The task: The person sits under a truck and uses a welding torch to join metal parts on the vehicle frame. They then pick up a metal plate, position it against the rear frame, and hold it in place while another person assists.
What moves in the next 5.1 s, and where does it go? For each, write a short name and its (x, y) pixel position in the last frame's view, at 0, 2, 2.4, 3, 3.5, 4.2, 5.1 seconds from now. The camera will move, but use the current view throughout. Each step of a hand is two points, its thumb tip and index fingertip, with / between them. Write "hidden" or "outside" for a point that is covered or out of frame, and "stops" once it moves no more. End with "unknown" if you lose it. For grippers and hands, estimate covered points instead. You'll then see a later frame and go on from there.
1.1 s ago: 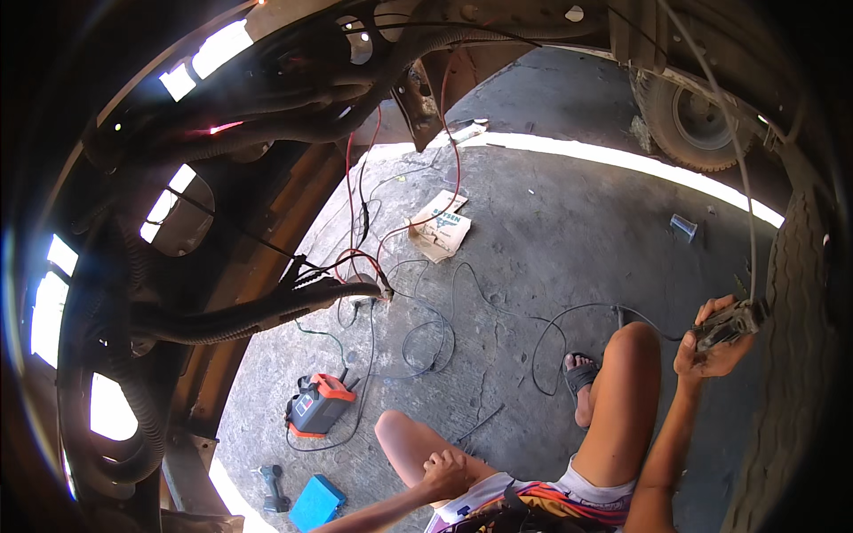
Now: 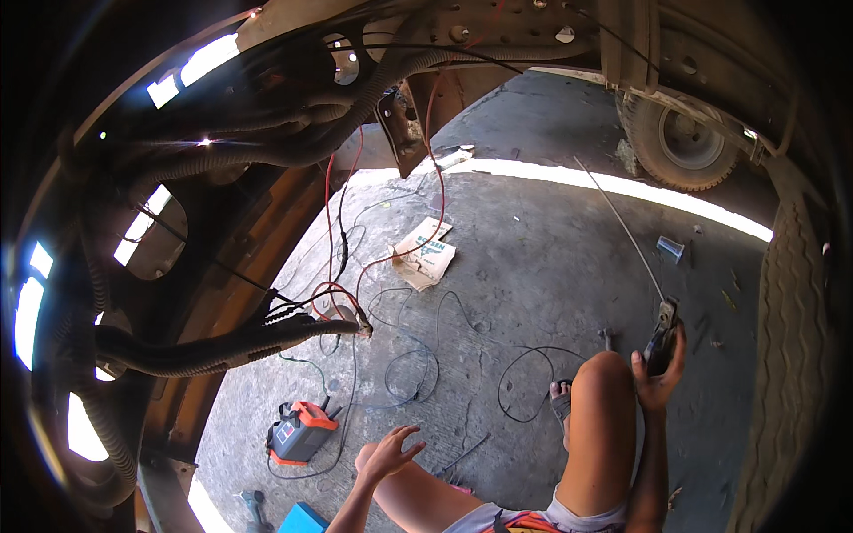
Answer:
black welding electrode holder with rod: (661, 341) (600, 344) (591, 346) (577, 317) (462, 343) (408, 506) outside
left hand: (425, 446)/(417, 427) (450, 436)/(452, 426) (457, 430)/(457, 420) (464, 419)/(462, 408) (425, 460)/(413, 439) unknown
right hand: (637, 352)/(678, 319) (592, 385)/(613, 327) (587, 382)/(611, 325) (583, 355)/(585, 297) (490, 358)/(452, 333) (438, 487)/(402, 486) outside

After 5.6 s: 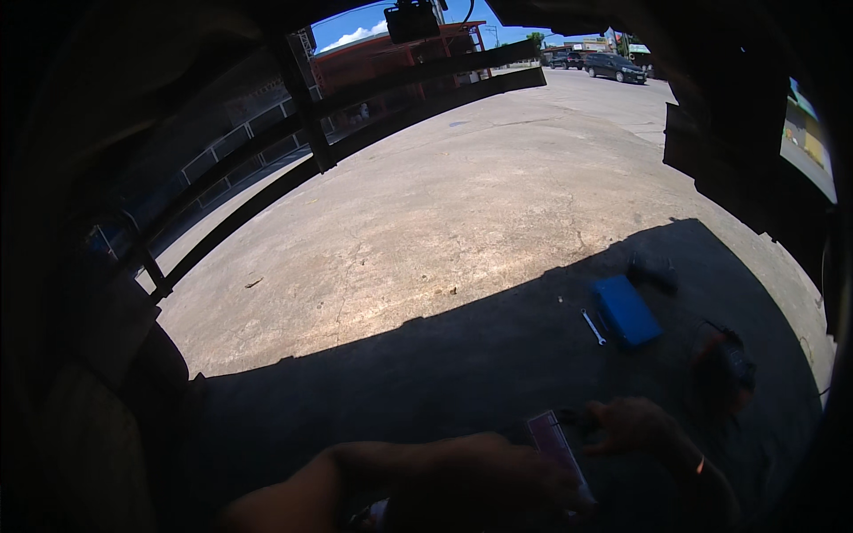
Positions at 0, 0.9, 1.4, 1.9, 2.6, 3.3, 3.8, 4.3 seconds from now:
left hand: outside/(581, 522) (551, 524)/(574, 492) unknown
right hand: (581, 453)/(595, 420) (581, 454)/(591, 417) (577, 458)/(588, 423) (569, 463)/(566, 431) (575, 467)/(574, 437) (570, 464)/(565, 438) (575, 462)/(569, 427) (579, 454)/(581, 429)

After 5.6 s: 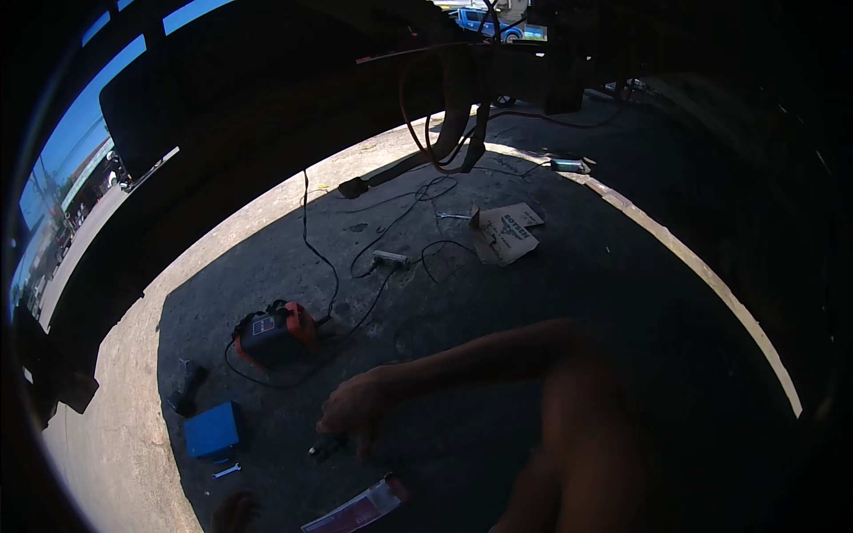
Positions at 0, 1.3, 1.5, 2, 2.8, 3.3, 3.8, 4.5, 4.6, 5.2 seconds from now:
black welding electrode holder with rod: (329, 442) (396, 404) (388, 415) (300, 481) (200, 486) (166, 481) (60, 421) hidden (36, 367) hidden
left hand: (241, 498)/(248, 494) (288, 432)/(291, 433) (293, 438)/(297, 440) outside unknown
right hand: (371, 457)/(343, 429) (434, 422)/(389, 391) (427, 431)/(380, 401) (336, 486)/(295, 463) (207, 511)/(208, 484) (174, 506)/(166, 469) (71, 448)/(60, 408) (46, 401)/(38, 360) (49, 403)/(44, 362) unknown

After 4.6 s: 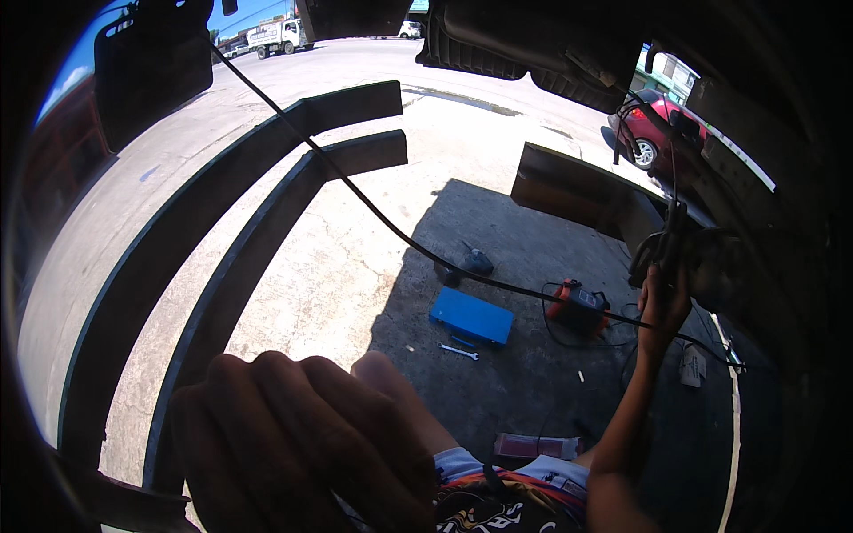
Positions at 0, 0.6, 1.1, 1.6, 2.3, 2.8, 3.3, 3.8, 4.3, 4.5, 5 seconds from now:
black welding electrode holder with rod: (670, 245) (678, 253) (688, 190) (695, 189) (697, 188) (698, 187) (723, 180) (682, 180) (677, 187) (672, 176) (642, 229)
left hand: outside (525, 431)/(562, 409) (637, 277)/(632, 232) (469, 271)/(488, 249) (453, 285)/(471, 265) (469, 279)/(488, 259) (439, 283)/(454, 265) (440, 286)/(457, 268) (438, 287)/(452, 270) stops
right hand: (652, 265)/(665, 246) (661, 278)/(686, 256) (677, 224)/(693, 210) (687, 219)/(699, 204) (680, 216)/(696, 203) (674, 207)/(689, 199) (699, 211)/(719, 196) (669, 204)/(682, 192) (661, 214)/(685, 197) (658, 202)/(682, 187) (620, 256)/(651, 238)

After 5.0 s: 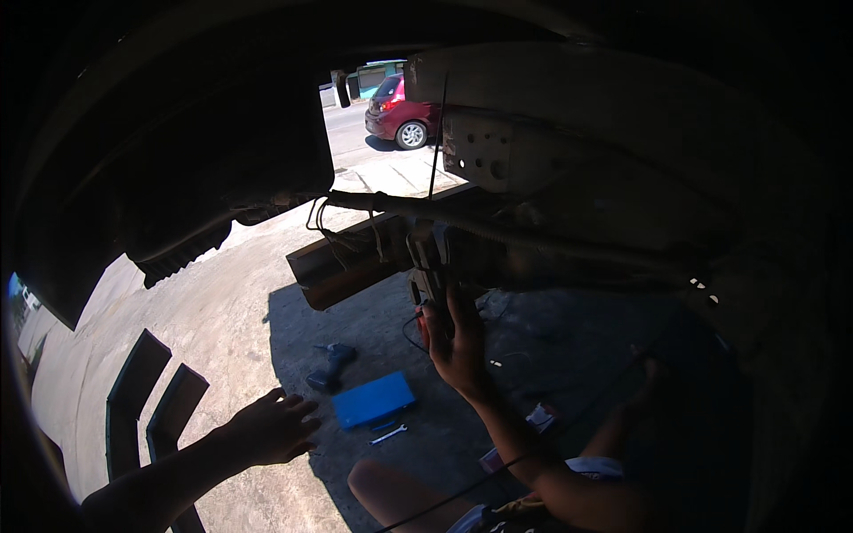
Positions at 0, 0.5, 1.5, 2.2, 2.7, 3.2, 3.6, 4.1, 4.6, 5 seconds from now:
black welding electrode holder with rod: (429, 269) (462, 272) (470, 276) (424, 240) (425, 216) (450, 210) (451, 209) (471, 213) (418, 230) (442, 205)
right hand: (427, 309)/(444, 269) (438, 311)/(469, 278) (442, 321)/(476, 280) (423, 268)/(438, 228) (425, 247)/(434, 211) (439, 242)/(440, 220) (448, 239)/(446, 223) (473, 227)/(458, 218) (416, 252)/(427, 227) (437, 232)/(445, 210)

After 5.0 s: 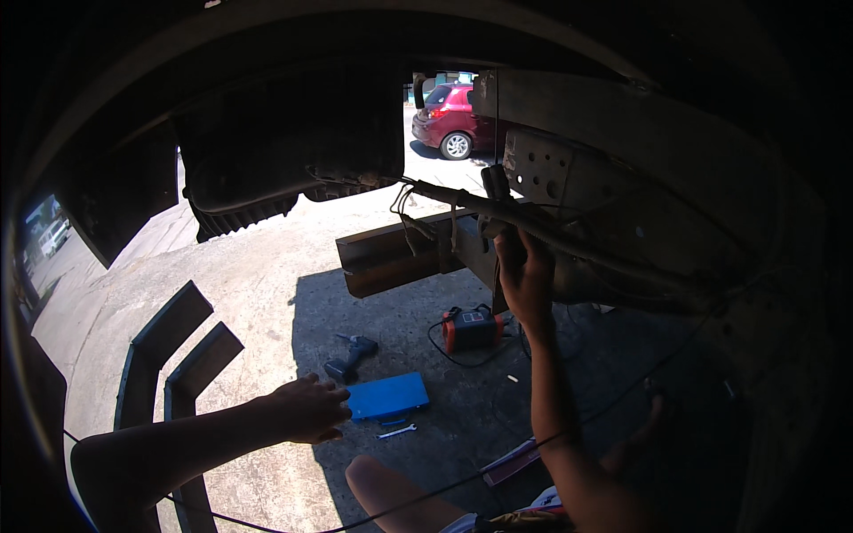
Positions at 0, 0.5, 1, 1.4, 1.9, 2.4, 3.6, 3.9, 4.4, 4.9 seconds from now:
black welding electrode holder with rod: (503, 213) (514, 209) (499, 224) (502, 213) (512, 207) (513, 208) (520, 217) (489, 235) (499, 224) (503, 215)
right hand: (495, 237)/(504, 218) (506, 235)/(510, 220) (498, 248)/(511, 223) (500, 242)/(509, 218) (507, 236)/(513, 214) (509, 237)/(515, 216) (513, 243)/(512, 242) (494, 254)/(504, 226) (497, 252)/(512, 226) (500, 243)/(511, 220)

